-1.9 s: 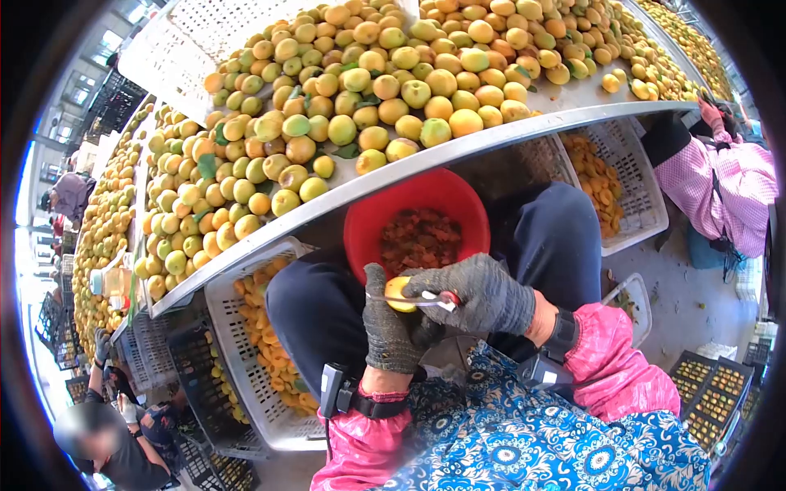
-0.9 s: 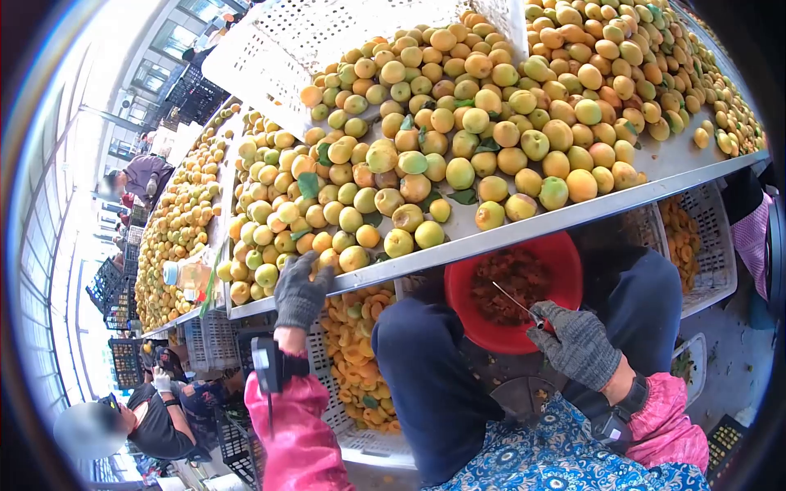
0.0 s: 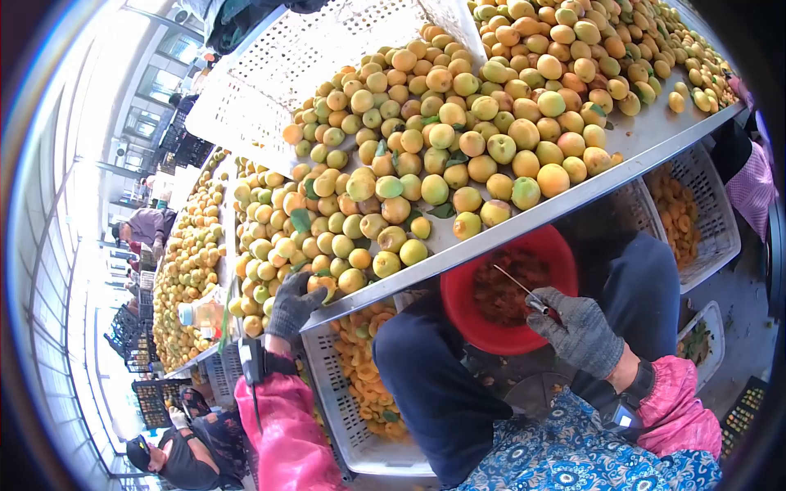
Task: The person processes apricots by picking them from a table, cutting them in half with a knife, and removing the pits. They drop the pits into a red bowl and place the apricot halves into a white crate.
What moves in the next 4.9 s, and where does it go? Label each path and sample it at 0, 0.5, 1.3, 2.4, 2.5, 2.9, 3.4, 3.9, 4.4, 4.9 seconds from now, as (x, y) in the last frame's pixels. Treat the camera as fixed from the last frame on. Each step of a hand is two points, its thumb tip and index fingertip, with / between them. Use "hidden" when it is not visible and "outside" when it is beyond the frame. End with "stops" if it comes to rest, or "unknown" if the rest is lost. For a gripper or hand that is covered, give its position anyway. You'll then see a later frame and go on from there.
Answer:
curved knife with red handle: (531, 296) (555, 354) (719, 380) (700, 414) (696, 411) (695, 419) (691, 414) (719, 418) (706, 409) (654, 387)
yellow-orange apricot: hidden (458, 327) (719, 366) (712, 390) (709, 393) (706, 407) (704, 424) (708, 424) (687, 426) (718, 398)
green apricot leaf: hidden (465, 295) (729, 355) (719, 385) (717, 389) (712, 406) (716, 410) (720, 413) (705, 404) hidden
left hand: (324, 292)/(314, 278) (456, 343)/(440, 297) (718, 382)/(720, 359) (710, 403)/(710, 389) (707, 406)/(709, 391) (704, 419)/(704, 407) (702, 435)/(708, 417) (701, 437)/(714, 412) (677, 438)/(699, 410) (712, 422)/(720, 380)
right hand: (533, 322)/(536, 300) (552, 376)/(556, 331) (708, 388)/(709, 385) (695, 423)/(705, 408) (689, 426)/(700, 411) (687, 433)/(695, 426) (684, 425)/(689, 419) (715, 426)/(707, 425) (703, 414)/(699, 410) (648, 392)/(647, 393)

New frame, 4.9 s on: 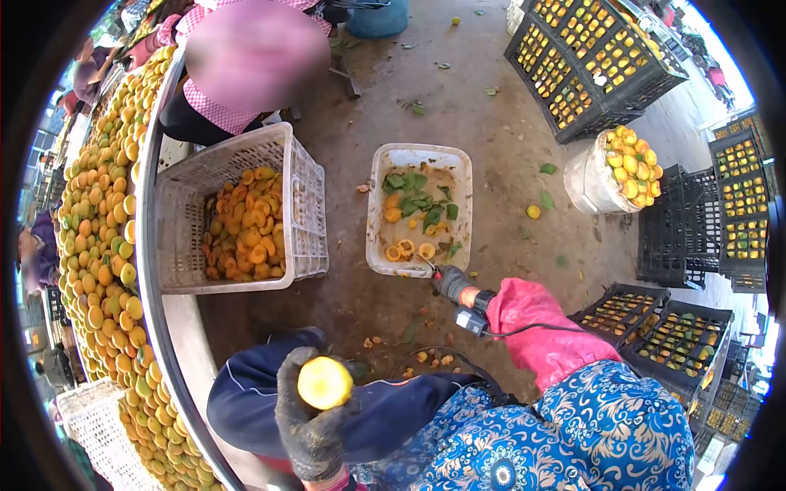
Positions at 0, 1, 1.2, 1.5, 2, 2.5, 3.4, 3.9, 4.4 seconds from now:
curved knife with red handle: (432, 268) outside outside outside outside outside outside outside outside
yellow-orange apricot: (324, 382) outside outside outside outside outside outside outside outside
left hand: (356, 401)/(314, 353) outside outside outside outside outside outside outside outside/(251, 490)
right hand: (433, 279)/(437, 277) outside outside outside outside/(252, 490) (280, 490)/(256, 474) outside outside outside

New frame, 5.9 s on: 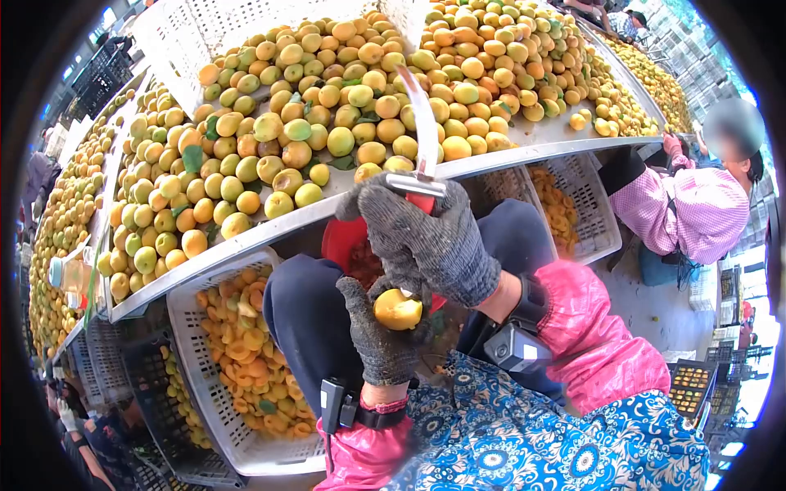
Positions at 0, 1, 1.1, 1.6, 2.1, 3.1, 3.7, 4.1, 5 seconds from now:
curved knife with red handle: (422, 166) (453, 191) (436, 195) (454, 194) (495, 189) (489, 188) (423, 238) (501, 199) (447, 271)
yellow-orange apricot: (398, 308) (435, 311) (429, 308) (439, 298) (464, 295) (448, 299) (444, 296) (442, 295) (431, 294)
left hand: (333, 286)/(392, 275) (412, 276)/(423, 274) (423, 283)/(414, 271) (430, 273)/(416, 250) (452, 262)/(459, 240) (423, 266)/(445, 245) (445, 293)/(431, 271) (423, 263)/(429, 261) (420, 269)/(426, 273)
right hand: (361, 197)/(349, 218) (431, 204)/(417, 216) (422, 210)/(406, 211) (440, 208)/(417, 194) (474, 199)/(462, 202) (459, 192)/(451, 212) (406, 260)/(405, 250) (468, 200)/(457, 216) (441, 287)/(434, 262)

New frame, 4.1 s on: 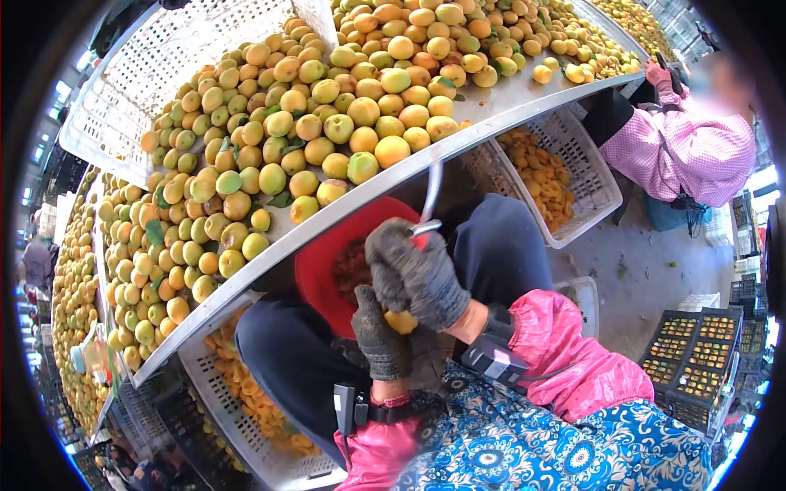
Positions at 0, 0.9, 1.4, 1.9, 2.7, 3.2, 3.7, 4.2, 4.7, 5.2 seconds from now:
curved knife with red handle: (426, 218) (387, 307) (382, 259) (441, 214) (375, 258) (371, 251) (375, 297) (393, 297) (405, 312) (415, 313)
yellow-orange apricot: (400, 320) (380, 329) (374, 308) (374, 318) hidden hidden hidden hidden hidden hidden
yellow-green apricot: (231, 261) (231, 261) (231, 261) (231, 261) (231, 261) (203, 249) (344, 297) (358, 296) (376, 310) (391, 308)
left hand: (371, 294)/(383, 285) (368, 302)/(380, 301) (347, 301)/(368, 294) (337, 305)/(371, 293) (208, 282)/(200, 281) (198, 253)/(206, 235) (342, 323)/(339, 265) (375, 305)/(344, 277) (406, 323)/(368, 281) (388, 315)/(387, 285)
right hand: (381, 235)/(376, 253) (383, 325)/(372, 301) (366, 289)/(358, 283) (411, 227)/(388, 251) (376, 290)/(383, 270) (377, 278)/(374, 269) (385, 330)/(379, 296) (399, 325)/(386, 292) (413, 332)/(399, 311) (421, 334)/(413, 311)

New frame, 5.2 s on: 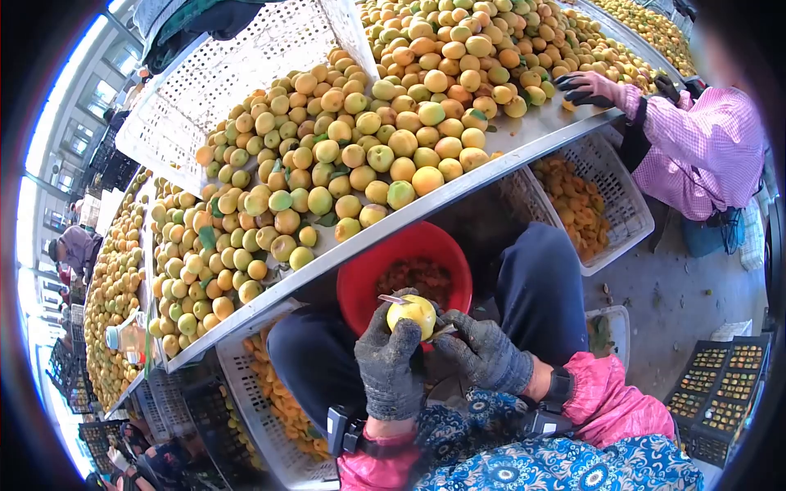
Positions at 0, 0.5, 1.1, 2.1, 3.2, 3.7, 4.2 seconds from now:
curved knife with red handle: (435, 324) (443, 332) (431, 313) (449, 310) (379, 298) (394, 250) (422, 222)
yellow-green apricot: (411, 317) (411, 333) (402, 313) (423, 327) (381, 298) (375, 282) (374, 307)
left hand: (406, 321)/(411, 297) (426, 347)/(411, 311) (423, 318)/(396, 294) (419, 336)/(430, 318) (356, 289)/(382, 291) (356, 281)/(379, 291) (359, 288)/(382, 271)
right hand: (438, 343)/(433, 323) (456, 346)/(453, 326) (442, 336)/(438, 309) (439, 353)/(420, 292) (377, 311)/(381, 285) (371, 269)/(372, 278) (421, 236)/(390, 266)

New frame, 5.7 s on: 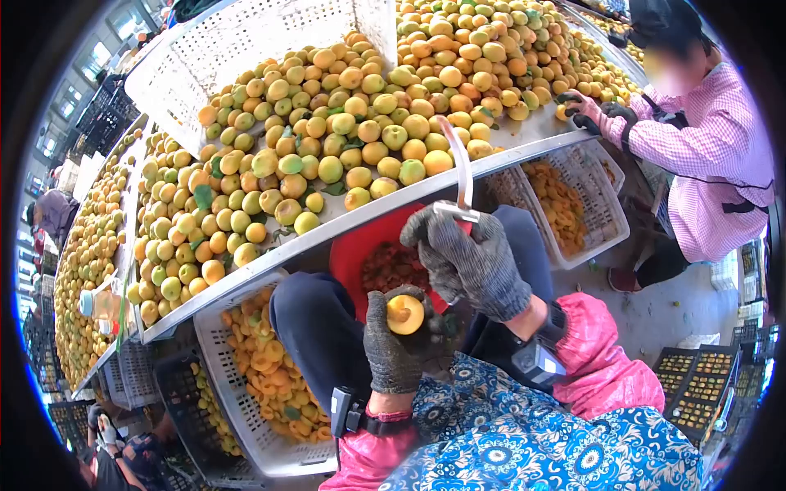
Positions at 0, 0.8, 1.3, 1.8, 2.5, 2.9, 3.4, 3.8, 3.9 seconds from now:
curved knife with red handle: (462, 199) (423, 214) (423, 208) (411, 202) (417, 189) (417, 197) (420, 212) stops
yellow-green apricot: (404, 314) (431, 321) (423, 308) (418, 302) (414, 299) (381, 259) (377, 262) hidden hidden
left hand: (367, 294)/(409, 291) (441, 306)/(432, 288) (421, 286)/(422, 272) (420, 282)/(424, 271) (425, 275)/(421, 260) (345, 252)/(379, 241) (341, 253)/(374, 240) (225, 335)/(228, 325) (210, 314)/(209, 306)
right hand: (430, 224)/(410, 247) (400, 235)/(395, 246) (404, 217)/(398, 226) (388, 221)/(386, 230) (396, 199)/(391, 216) (390, 217)/(391, 219) (409, 236)/(412, 228) (412, 244)/(419, 230) (414, 237)/(418, 230)

